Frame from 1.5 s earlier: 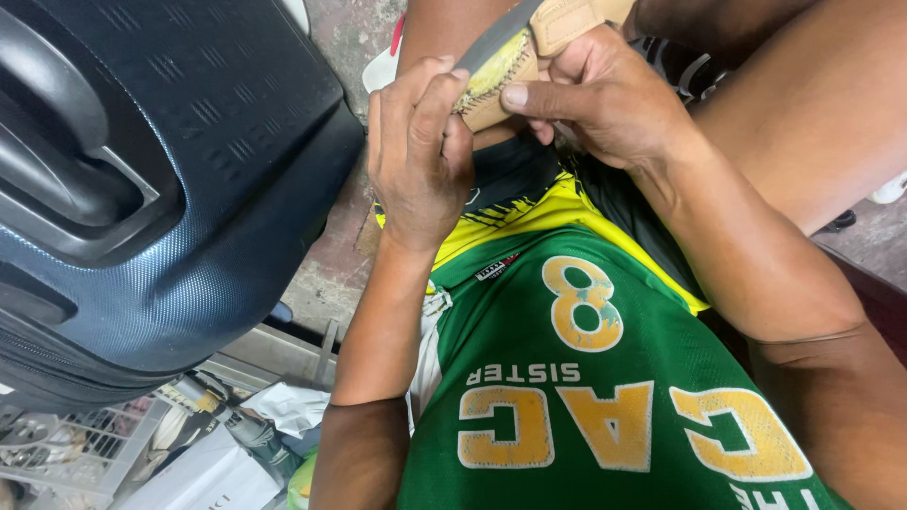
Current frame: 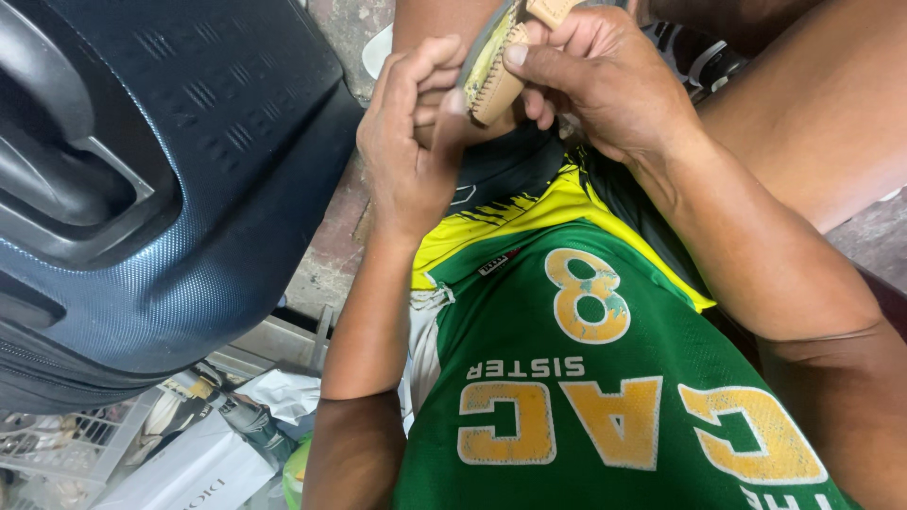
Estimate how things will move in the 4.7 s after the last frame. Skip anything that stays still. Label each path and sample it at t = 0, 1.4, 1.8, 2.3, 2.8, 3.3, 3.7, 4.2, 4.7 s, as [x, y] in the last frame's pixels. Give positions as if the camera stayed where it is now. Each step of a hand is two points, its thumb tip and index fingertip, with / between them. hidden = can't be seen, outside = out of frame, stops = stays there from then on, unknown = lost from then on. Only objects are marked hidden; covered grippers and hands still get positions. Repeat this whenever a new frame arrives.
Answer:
tan stitched leather sandal: [522, 40] [508, 42] [498, 43] [503, 50] stops
left hand: [462, 92]/[449, 46] [456, 85]/[453, 58] [475, 85]/[453, 52] [477, 92]/[464, 72] [478, 93]/[464, 69] [459, 84]/[454, 57] [453, 74]/[450, 56] [445, 105]/[460, 70] [447, 103]/[465, 67]
right hand: [514, 53]/[514, 77] [508, 55]/[508, 69] [503, 55]/[512, 74] [497, 75]/[501, 73] [500, 73]/[506, 72] [505, 75]/[498, 75] [506, 78]/[498, 80] [503, 79]/[491, 82] [497, 75]/[504, 95]

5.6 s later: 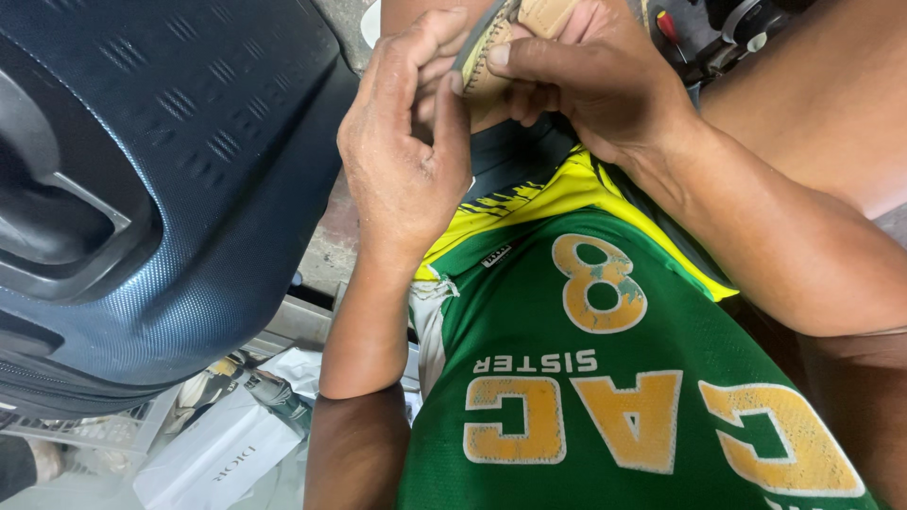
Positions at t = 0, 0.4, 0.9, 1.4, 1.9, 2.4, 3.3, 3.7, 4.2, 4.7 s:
tan stitched leather sandal: [513, 31] [515, 29] [514, 36] [521, 32] [510, 43] [510, 42] [511, 47] [511, 38] [495, 58] [620, 168]
left hand: [449, 74]/[448, 27] [450, 77]/[449, 33] [465, 78]/[462, 38] [459, 84]/[455, 39] [448, 86]/[453, 40] [456, 82]/[458, 39] [458, 88]/[458, 38] [459, 149]/[457, 48] [451, 79]/[430, 18] [536, 140]/[532, 40]
right hand: [503, 51]/[497, 56] [505, 56]/[501, 66] [510, 61]/[509, 71] [507, 51]/[511, 64] [506, 69]/[500, 65] [507, 65]/[508, 61] [506, 68]/[514, 69] [516, 45]/[518, 54] [563, 63]/[539, 31] [642, 124]/[625, 66]

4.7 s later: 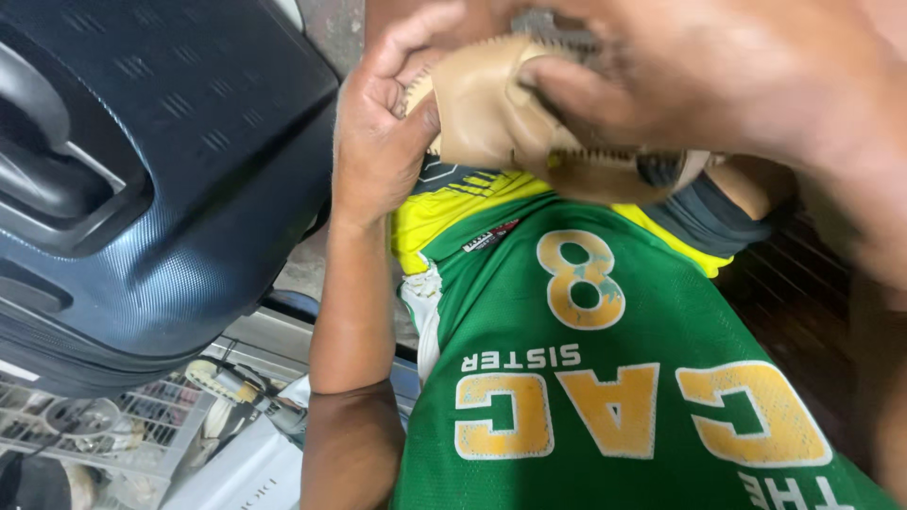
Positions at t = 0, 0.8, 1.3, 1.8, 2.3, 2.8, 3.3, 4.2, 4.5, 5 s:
tan stitched leather sandal: [539, 120] [597, 186] [595, 176] [597, 175] [582, 173] [585, 166] [559, 140] [556, 143] [560, 141] [586, 139]
left hand: [455, 99]/[449, 22] [487, 137]/[497, 89] [494, 136]/[503, 91] [498, 136]/[510, 87] [503, 118]/[505, 92] [522, 116]/[520, 81] [517, 123]/[505, 70] [492, 143]/[491, 74] [495, 149]/[493, 70] [521, 142]/[522, 65]
right hand: [543, 74]/[523, 28] [568, 109]/[574, 78] [566, 110]/[580, 91] [576, 123]/[559, 90] [573, 155]/[575, 103] [580, 128]/[547, 76] [598, 155]/[570, 110] [548, 104]/[535, 90] [576, 117]/[553, 76] [556, 130]/[600, 65]

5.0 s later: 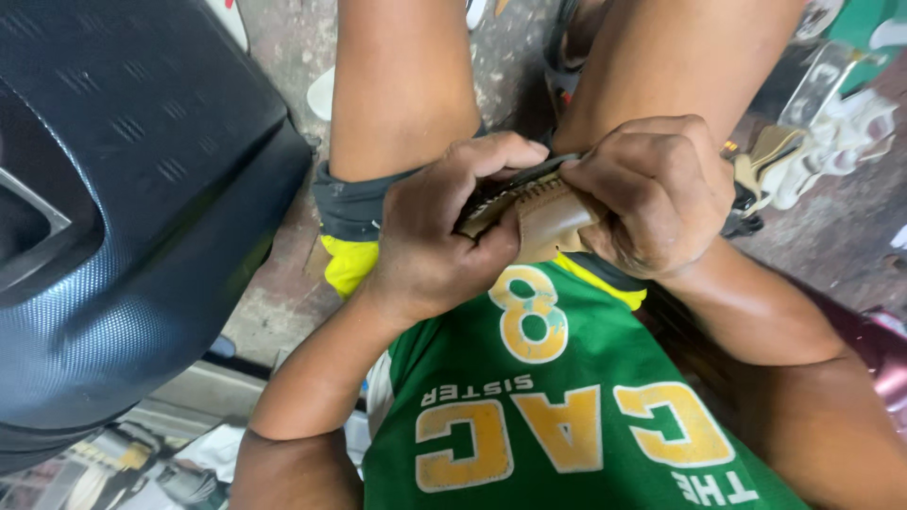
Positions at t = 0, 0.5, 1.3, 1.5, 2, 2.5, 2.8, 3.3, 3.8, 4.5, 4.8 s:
tan stitched leather sandal: [564, 210] [624, 193] [638, 183] [642, 184] [639, 180] [634, 175] [637, 179] [645, 179] [645, 177] [637, 184] [621, 186]
left hand: [508, 204]/[520, 149] [571, 165]/[582, 139] [591, 148]/[598, 119] [588, 146]/[600, 119] [583, 144]/[601, 117] [579, 145]/[602, 112] [579, 156]/[606, 120] [598, 172]/[601, 135] [586, 155]/[581, 136] [568, 172]/[560, 138] [556, 182]/[542, 146]
right hand: [540, 199]/[580, 160] [614, 157]/[655, 145] [625, 144]/[672, 133] [629, 151]/[676, 133] [649, 138]/[663, 130] [649, 144]/[664, 113] [655, 148]/[664, 118] [657, 130]/[681, 120] [654, 146]/[699, 107] [660, 136]/[678, 133] [656, 145]/[665, 136]

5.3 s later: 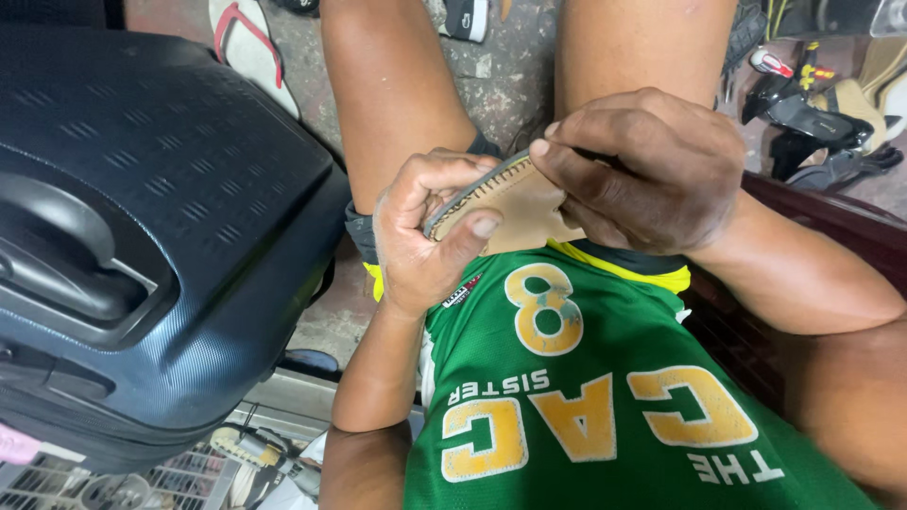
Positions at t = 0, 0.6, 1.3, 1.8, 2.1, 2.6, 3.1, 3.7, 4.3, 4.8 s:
tan stitched leather sandal: [536, 201] [531, 219] [509, 241] [489, 244] [485, 242] [492, 238] [493, 239] [485, 244] [489, 267] [460, 275]
left hand: [491, 218]/[474, 182] [466, 213]/[458, 195] [450, 209]/[450, 200] [426, 208]/[430, 199] [425, 212]/[429, 203] [427, 205]/[433, 198] [429, 216]/[438, 201] [429, 218]/[442, 197] [424, 236]/[438, 220] [395, 247]/[411, 225]
right hand: [552, 179]/[536, 153] [545, 200]/[526, 162] [524, 224]/[513, 196] [503, 222]/[501, 206] [488, 220]/[491, 212] [504, 224]/[505, 193] [495, 218]/[507, 202] [498, 216]/[494, 205] [497, 239]/[501, 230] [469, 252]/[455, 238]

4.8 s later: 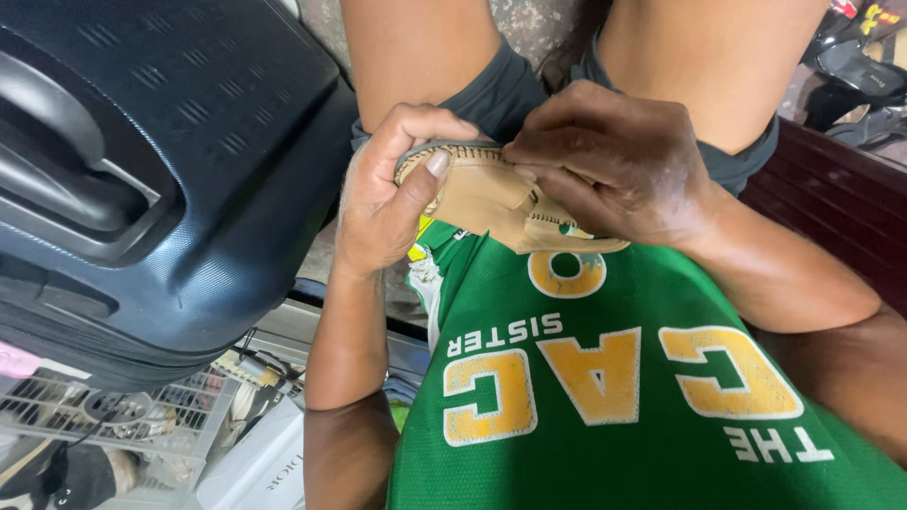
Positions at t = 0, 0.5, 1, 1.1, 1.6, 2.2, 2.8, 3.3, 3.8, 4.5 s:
tan stitched leather sandal: [513, 195] [515, 181] [571, 170] [575, 170] [579, 159] [575, 152] [577, 151] [574, 156] [564, 162] [596, 156]
left hand: [441, 158]/[460, 134] [464, 168]/[466, 125] [529, 150]/[526, 117] [534, 156]/[530, 120] [551, 142]/[540, 106] [542, 128]/[539, 97] [540, 114]/[535, 101] [538, 115]/[532, 102] [517, 109]/[511, 73] [532, 100]/[529, 69]
right hand: [525, 170]/[516, 150] [522, 170]/[518, 132] [558, 147]/[563, 117] [558, 145]/[563, 113] [559, 125]/[572, 102] [557, 128]/[575, 103] [560, 116]/[580, 106] [556, 121]/[571, 111] [565, 122]/[560, 107] [576, 127]/[563, 95]

